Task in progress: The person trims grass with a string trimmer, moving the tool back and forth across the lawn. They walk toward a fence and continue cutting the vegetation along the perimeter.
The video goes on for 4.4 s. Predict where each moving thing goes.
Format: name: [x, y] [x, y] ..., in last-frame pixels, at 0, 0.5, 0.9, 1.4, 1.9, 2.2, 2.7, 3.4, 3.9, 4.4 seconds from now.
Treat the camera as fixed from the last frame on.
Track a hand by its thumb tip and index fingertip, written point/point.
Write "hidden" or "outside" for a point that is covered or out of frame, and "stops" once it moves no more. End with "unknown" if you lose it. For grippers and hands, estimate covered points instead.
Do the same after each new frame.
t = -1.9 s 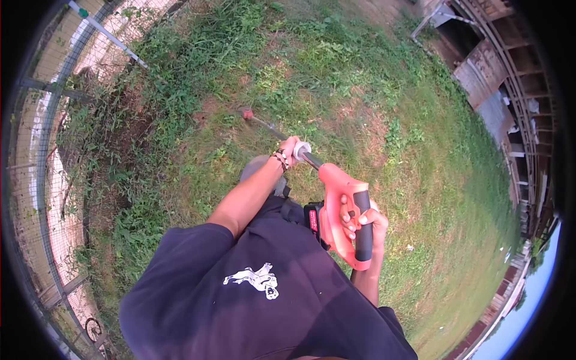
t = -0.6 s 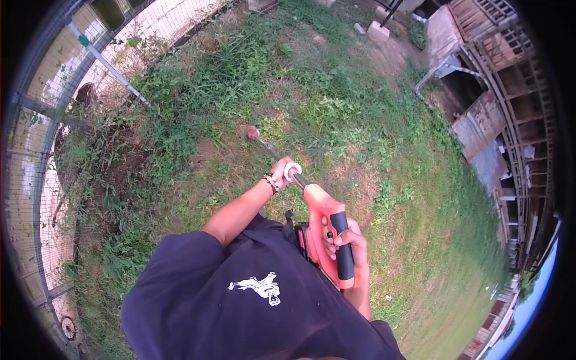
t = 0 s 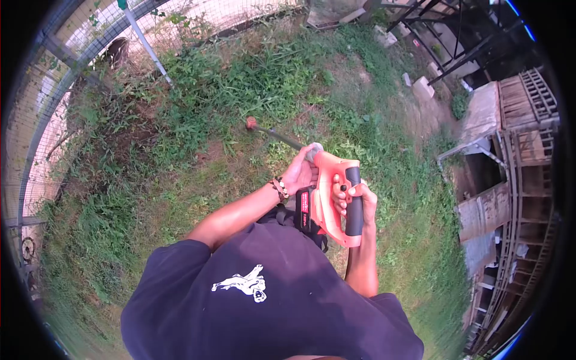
red and black string trimmer: [326, 166] [375, 113] [375, 122] [380, 114] [390, 100] [383, 96] [389, 83] [396, 89] [360, 104] [312, 116]
left hand: [312, 147]/[326, 159] [365, 104]/[375, 117] [364, 111]/[372, 119] [373, 99]/[374, 105] [383, 89]/[385, 95] [372, 84]/[374, 88] [381, 72]/[382, 77] [387, 80]/[388, 85] [347, 94]/[348, 96] [294, 103]/[295, 104]
right hand: [351, 191]/[338, 181] [393, 134]/[385, 128] [400, 143]/[390, 138] [401, 133]/[388, 126] [407, 117]/[399, 112] [403, 112]/[394, 108] [408, 99]/[398, 94] [415, 105]/[408, 102] [388, 119]/[375, 115] [341, 125]/[327, 122]

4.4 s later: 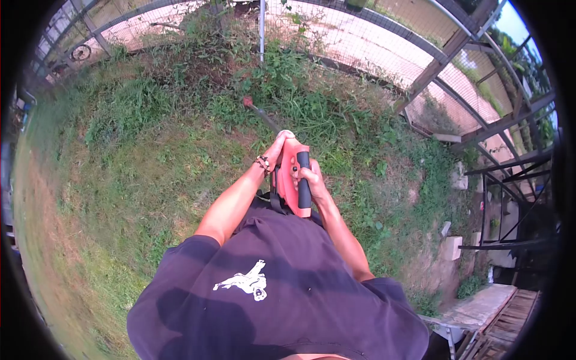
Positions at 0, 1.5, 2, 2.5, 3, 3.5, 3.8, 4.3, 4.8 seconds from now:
red and black string trimmer: [291, 151] [279, 151] [286, 148] [300, 152] [301, 148] [249, 143] [217, 141] [192, 119] [174, 89]
left hand: [292, 133]/[294, 137] [282, 134]/[286, 138] [289, 130]/[294, 136] [307, 135]/[310, 140] [309, 134]/[311, 142] [255, 126]/[261, 133] [222, 124]/[229, 129] [198, 106]/[203, 112] [181, 84]/[186, 87]
right hand: [298, 173]/[294, 163] [277, 176]/[277, 166] [284, 171]/[284, 159] [295, 174]/[297, 164] [290, 169]/[293, 161] [245, 164]/[248, 155] [215, 159]/[218, 151] [181, 136]/[185, 134] [162, 101]/[165, 100]

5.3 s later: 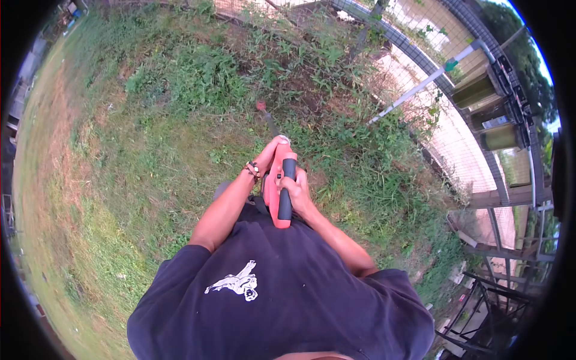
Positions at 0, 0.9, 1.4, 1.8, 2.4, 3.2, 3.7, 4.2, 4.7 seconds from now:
red and black string trimmer: [282, 155] [171, 114] [135, 94] [129, 103] [100, 120] [100, 126] [93, 132] [86, 134] [89, 141]
left hand: [283, 139]/[289, 149] [182, 105]/[188, 115] [142, 86]/[150, 94] [139, 94]/[144, 102] [110, 110]/[115, 117] [109, 117]/[114, 124] [102, 123]/[107, 130] [92, 126]/[98, 130] [94, 133]/[102, 136]
right hand: [280, 181]/[280, 174] [146, 131]/[154, 128] [119, 109]/[124, 105] [110, 115]/[115, 112] [83, 131]/[88, 130] [86, 137]/[90, 136] [78, 143]/[82, 141] [75, 149]/[78, 145] [77, 156]/[81, 152]

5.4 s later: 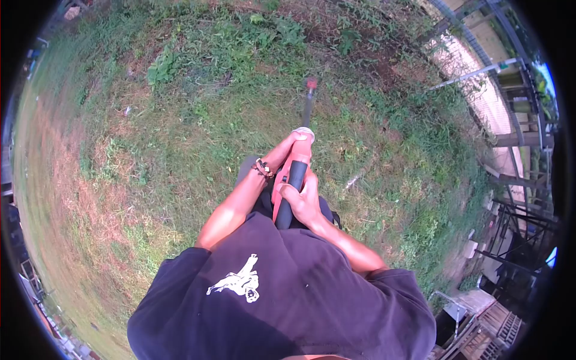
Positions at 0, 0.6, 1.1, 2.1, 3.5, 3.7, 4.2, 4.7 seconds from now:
red and black string trimmer: [300, 153] [255, 74] [243, 33] [252, 23] [272, 14] [251, 9] [228, 5] [289, 17]
left hand: [304, 138]/[311, 146] [256, 63]/[267, 74] [242, 24]/[256, 32] [254, 20]/[264, 28] [278, 12]/[286, 22] [252, 6]/[261, 14] [225, 1]/[238, 10] [294, 14]/[300, 22]
right hand: [281, 185]/[288, 175] [243, 97]/[247, 88] [257, 39]/[251, 41] [250, 23]/[250, 23] [258, 14]/[263, 15] [241, 11]/[244, 11] [231, 8]/[228, 8] [280, 18]/[283, 17]

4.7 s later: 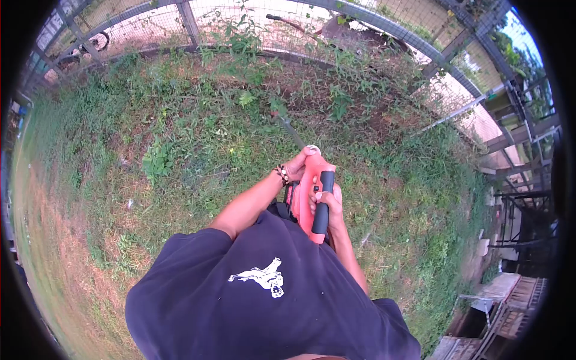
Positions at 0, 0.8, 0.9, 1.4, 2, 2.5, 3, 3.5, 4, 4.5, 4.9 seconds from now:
red and black string trimmer: [315, 167] [369, 196] [361, 193] [257, 134] [230, 118] [261, 129] [232, 133] [204, 162] [232, 249] [242, 272] [185, 249]
left hand: [314, 150]/[320, 156] [368, 178]/[370, 188] [360, 172]/[363, 182] [255, 119]/[265, 127] [231, 106]/[238, 111] [265, 118]/[271, 128] [231, 123]/[241, 131] [200, 147]/[219, 152] [224, 228]/[230, 227] [244, 251]/[251, 250] [187, 233]/[195, 232]
right hand: [318, 195]/[315, 181] [365, 230]/[364, 213] [358, 229]/[356, 212] [254, 163]/[253, 150] [228, 137]/[227, 129] [244, 148]/[248, 143] [224, 158]/[226, 151] [209, 189]/[203, 179] [228, 270]/[234, 271] [242, 296]/[242, 294] [182, 271]/[183, 268]

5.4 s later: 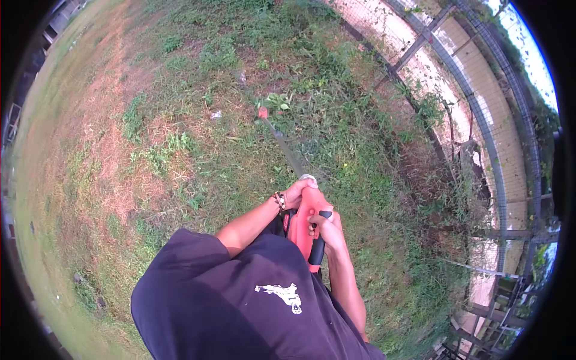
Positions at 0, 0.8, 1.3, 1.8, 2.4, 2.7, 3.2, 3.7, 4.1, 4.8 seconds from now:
red and black string trimmer: [311, 199] [279, 238] [204, 234] [190, 205] [241, 114] [250, 106] [244, 68] [253, 30] [247, 16] [240, 5]
left hand: [314, 184]/[317, 188] [290, 224]/[294, 230] [202, 216]/[212, 222] [185, 189]/[191, 191] [256, 108]/[255, 113] [270, 106]/[270, 113] [259, 68]/[259, 73] [263, 32]/[265, 39] [255, 14]/[256, 21] [250, 9]/[249, 14]
right hand: [310, 219]/[311, 216] [266, 259]/[269, 257] [205, 257]/[206, 253] [192, 227]/[192, 224] [218, 119]/[217, 121] [225, 103]/[227, 103] [225, 67]/[225, 67] [236, 28]/[235, 29] [236, 15]/[236, 16] outside

